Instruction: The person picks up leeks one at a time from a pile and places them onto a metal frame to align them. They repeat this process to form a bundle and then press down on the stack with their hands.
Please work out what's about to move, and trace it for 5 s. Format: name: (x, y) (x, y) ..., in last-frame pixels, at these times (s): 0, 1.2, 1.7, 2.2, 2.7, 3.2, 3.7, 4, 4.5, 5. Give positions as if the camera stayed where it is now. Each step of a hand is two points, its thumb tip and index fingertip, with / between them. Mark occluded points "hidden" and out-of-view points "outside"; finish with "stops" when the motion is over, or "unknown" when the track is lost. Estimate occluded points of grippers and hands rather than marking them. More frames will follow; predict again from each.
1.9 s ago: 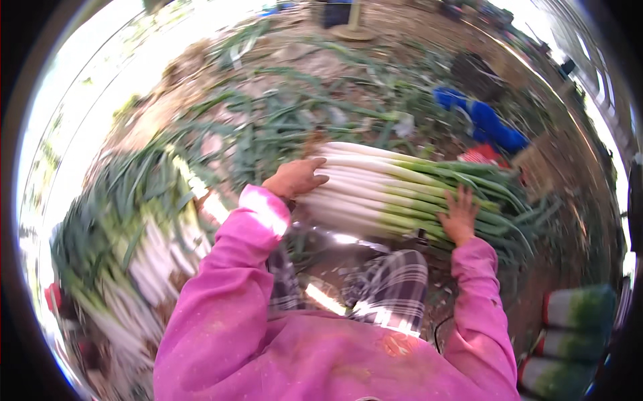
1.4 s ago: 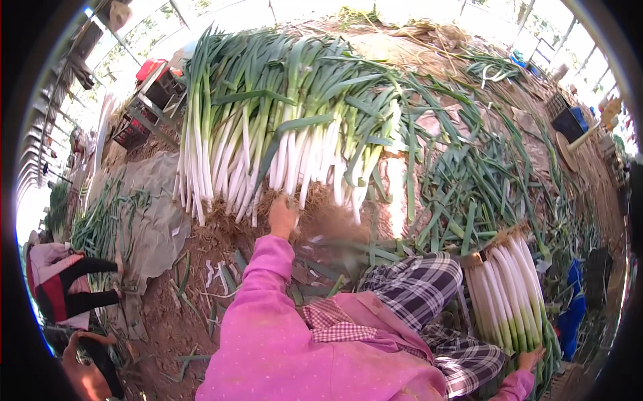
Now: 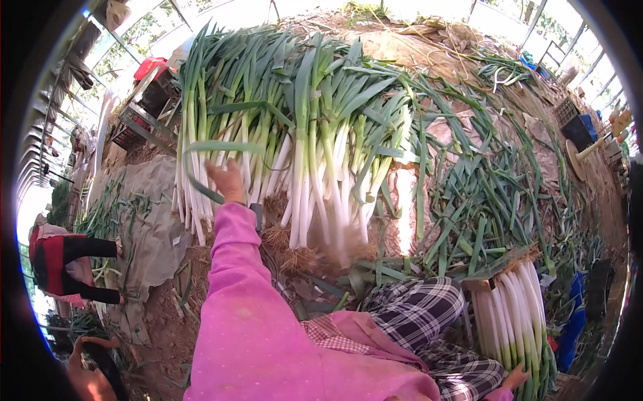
leek with white stalk and green leaves: hidden hidden (559, 375) (507, 373) (510, 365) (500, 352) stops
loose green leek leaf: (196, 150) (222, 194) stops
right hand: (525, 360)/(531, 365) (525, 344)/(535, 337) unknown

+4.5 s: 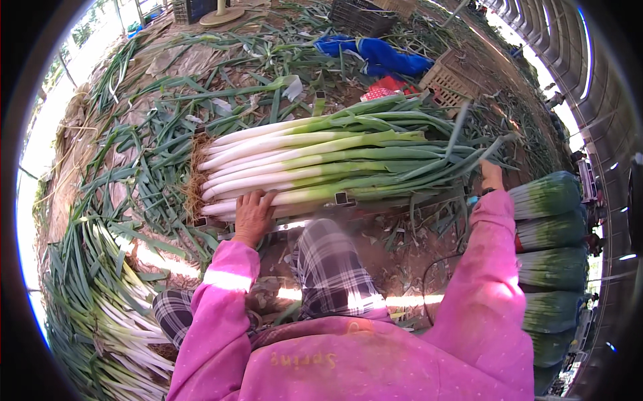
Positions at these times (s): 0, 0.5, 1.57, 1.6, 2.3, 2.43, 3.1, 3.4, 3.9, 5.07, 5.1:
leek with white stalk and green leaves: (311, 193) (308, 194) (298, 200) (300, 201) (300, 195) (300, 195) (302, 174) (308, 194) (305, 197) (314, 196) (314, 196)
left hand: (274, 206)/(275, 189) (275, 205)/(276, 187) (255, 213)/(250, 194) (254, 213)/(250, 194) (236, 224)/(230, 210) (241, 193)/(235, 185) (259, 185)/(257, 171) (270, 203)/(271, 188) (261, 212)/(247, 195) (311, 166)/(310, 155) (314, 167)/(312, 157)
right hand: (488, 151)/(483, 155) (405, 202)/(410, 202) (365, 191)/(348, 171) (365, 191)/(348, 172) (381, 175)/(373, 160) (405, 148)/(404, 139) (382, 166)/(376, 149) (384, 189)/(377, 172) (365, 195)/(357, 177) stops

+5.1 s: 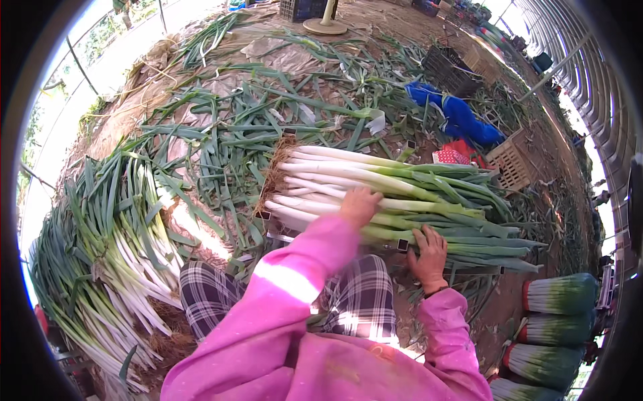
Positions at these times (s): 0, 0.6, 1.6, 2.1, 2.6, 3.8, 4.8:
leek with white stalk and green leaves: hidden hidden hidden (133, 275) (137, 274) (365, 197) hidden
left hand: (378, 205)/(380, 195) (362, 181)/(362, 174) (179, 194)/(178, 181) (158, 297)/(157, 299) (165, 291)/(160, 295) (346, 197)/(349, 190) (147, 303)/(139, 304)
right hand: (413, 246)/(418, 228) (424, 222)/(427, 212) (411, 208)/(417, 190) (427, 209)/(432, 191) (431, 204)/(427, 193) (418, 221)/(425, 208) (419, 195)/(425, 179)

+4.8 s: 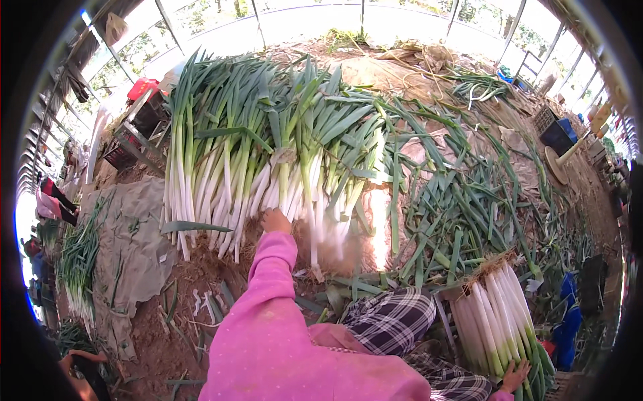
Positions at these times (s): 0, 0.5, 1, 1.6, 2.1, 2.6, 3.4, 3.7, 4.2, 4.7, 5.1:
leek with white stalk and green leaves: (284, 175) (488, 153) (513, 330) (513, 327) (512, 337) stops
leek with white stalk and green leaves: hidden hidden hidden hidden hidden (317, 142) (290, 143) (299, 136) (441, 76) (577, 310) (519, 334)
left hand: (283, 215)/(274, 206) (461, 191)/(456, 189) (500, 316)/(509, 312) (495, 308)/(502, 295) (492, 310)/(497, 294) (498, 268)/(500, 258) (278, 175)/(273, 169) (287, 164)/(283, 153) (429, 74)/(427, 62) (558, 286)/(567, 280) (501, 300)/(511, 300)
right hand: (514, 361)/(526, 355) (514, 359)/(523, 354) (508, 363)/(517, 360) (504, 373)/(521, 360) (504, 370)/(518, 361) (515, 372)/(526, 365) (512, 372)/(524, 363) (514, 375)/(524, 365) (505, 362)/(521, 358) (505, 358)/(520, 355) (514, 372)/(522, 366)

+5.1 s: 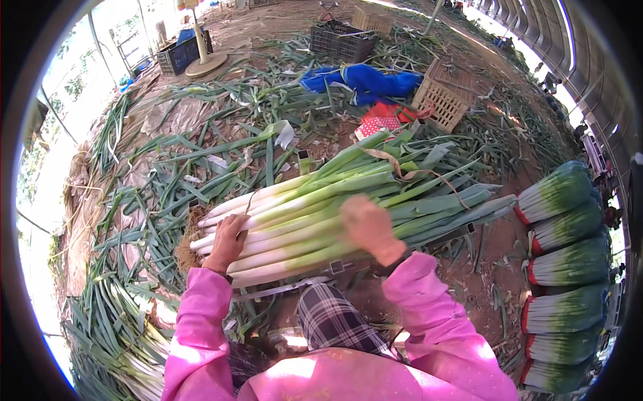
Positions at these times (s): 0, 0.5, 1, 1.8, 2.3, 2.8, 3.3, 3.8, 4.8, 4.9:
leek with white stalk and green leaves: hidden hidden hidden (151, 371) (138, 364) hidden hidden hidden (296, 180) (294, 181)
left hand: (244, 230)/(247, 216) (269, 212)/(276, 201) (203, 227)/(209, 217) (185, 384)/(187, 383) (161, 373)/(158, 375) unknown
right hand: (349, 215)/(346, 201) (548, 194)/(549, 178) (346, 218)/(344, 181) (368, 189)/(361, 159) (366, 198)/(362, 164) (142, 314)/(130, 306) (199, 321)/(199, 319) (125, 314)/(110, 267) (411, 140)/(401, 134) (409, 139)/(399, 136)

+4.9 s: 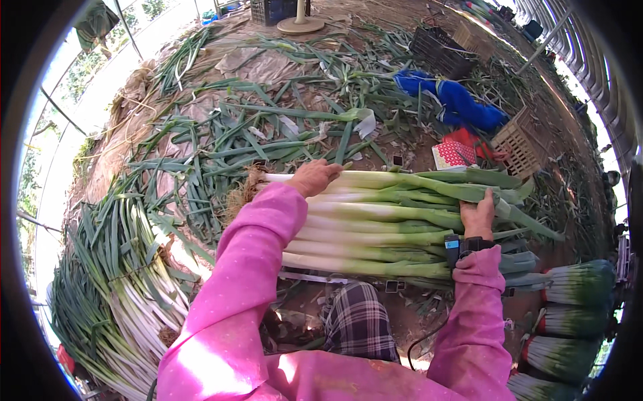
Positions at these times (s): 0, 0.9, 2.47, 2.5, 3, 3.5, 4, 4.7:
leek with white stalk and green leaves: hidden hidden (118, 306) (114, 306) (78, 312) (334, 216) (370, 182) (357, 190)
left hand: (338, 173)/(338, 167) (333, 177)/(331, 177) (135, 330)/(130, 330) (129, 329)/(125, 330) (98, 381)/(89, 376) (222, 246)/(213, 216) (307, 183)/(308, 172) (304, 193)/(305, 181)
right hand: (490, 185)/(481, 176) (418, 191)/(416, 177) (462, 229)/(470, 208) (452, 228)/(459, 204) (123, 302)/(118, 252) (610, 234)/(586, 171) (543, 209)/(534, 202) (420, 201)/(419, 180)

